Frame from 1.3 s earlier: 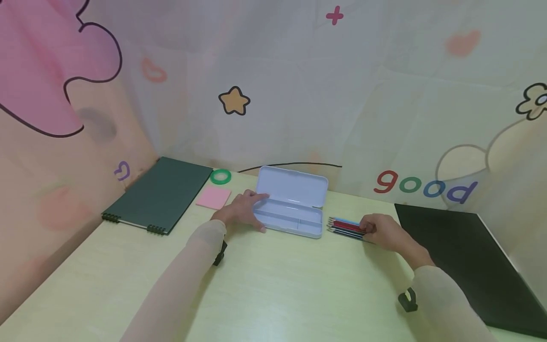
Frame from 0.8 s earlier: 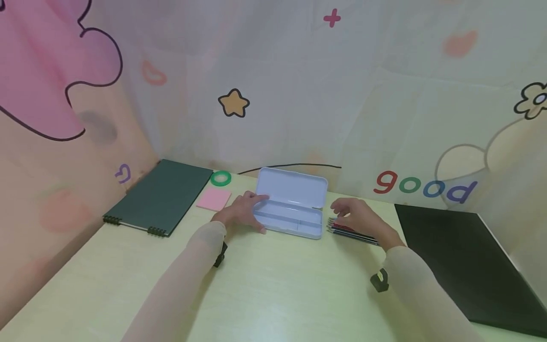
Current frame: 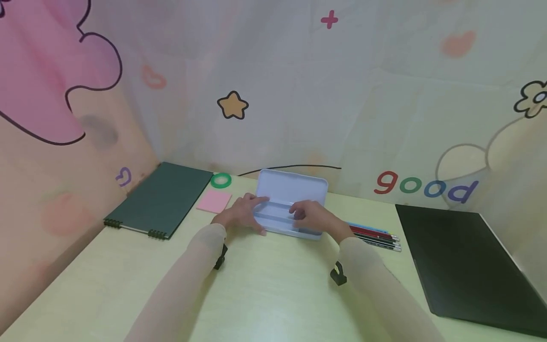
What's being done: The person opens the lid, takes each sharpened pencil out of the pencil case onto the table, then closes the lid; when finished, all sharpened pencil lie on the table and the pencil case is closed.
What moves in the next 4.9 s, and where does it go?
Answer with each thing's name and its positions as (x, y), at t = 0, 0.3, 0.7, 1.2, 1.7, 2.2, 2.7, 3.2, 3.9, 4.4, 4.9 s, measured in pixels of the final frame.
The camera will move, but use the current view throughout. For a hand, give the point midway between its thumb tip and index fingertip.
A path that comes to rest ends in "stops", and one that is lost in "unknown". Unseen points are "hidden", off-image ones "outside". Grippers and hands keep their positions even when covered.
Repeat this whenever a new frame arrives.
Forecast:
light blue pencil: (287, 219) (287, 219) (286, 219) (287, 217) (295, 217) (310, 217) (331, 222) (345, 229) (362, 242) stops
right hand: (293, 217) (289, 218) (288, 219) (293, 218) (302, 216) (315, 217) (332, 221) (346, 229) (366, 243) (367, 241) (365, 237)

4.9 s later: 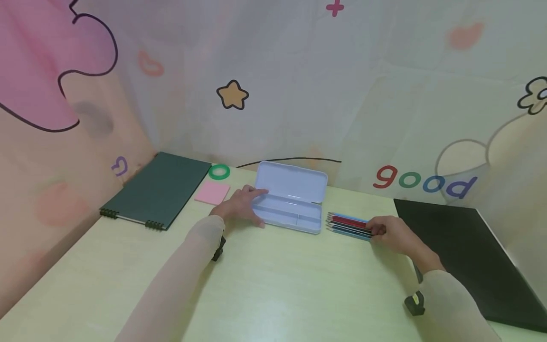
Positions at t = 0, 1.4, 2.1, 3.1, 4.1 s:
pale lavender pencil case with hinged lid: (290, 197) (290, 197) (288, 203) (288, 214) (286, 212)
left hand: (270, 204) (271, 205) (270, 205) (282, 211) (287, 227)
right hand: (364, 231) (331, 171) (321, 186) (312, 213) (302, 230)

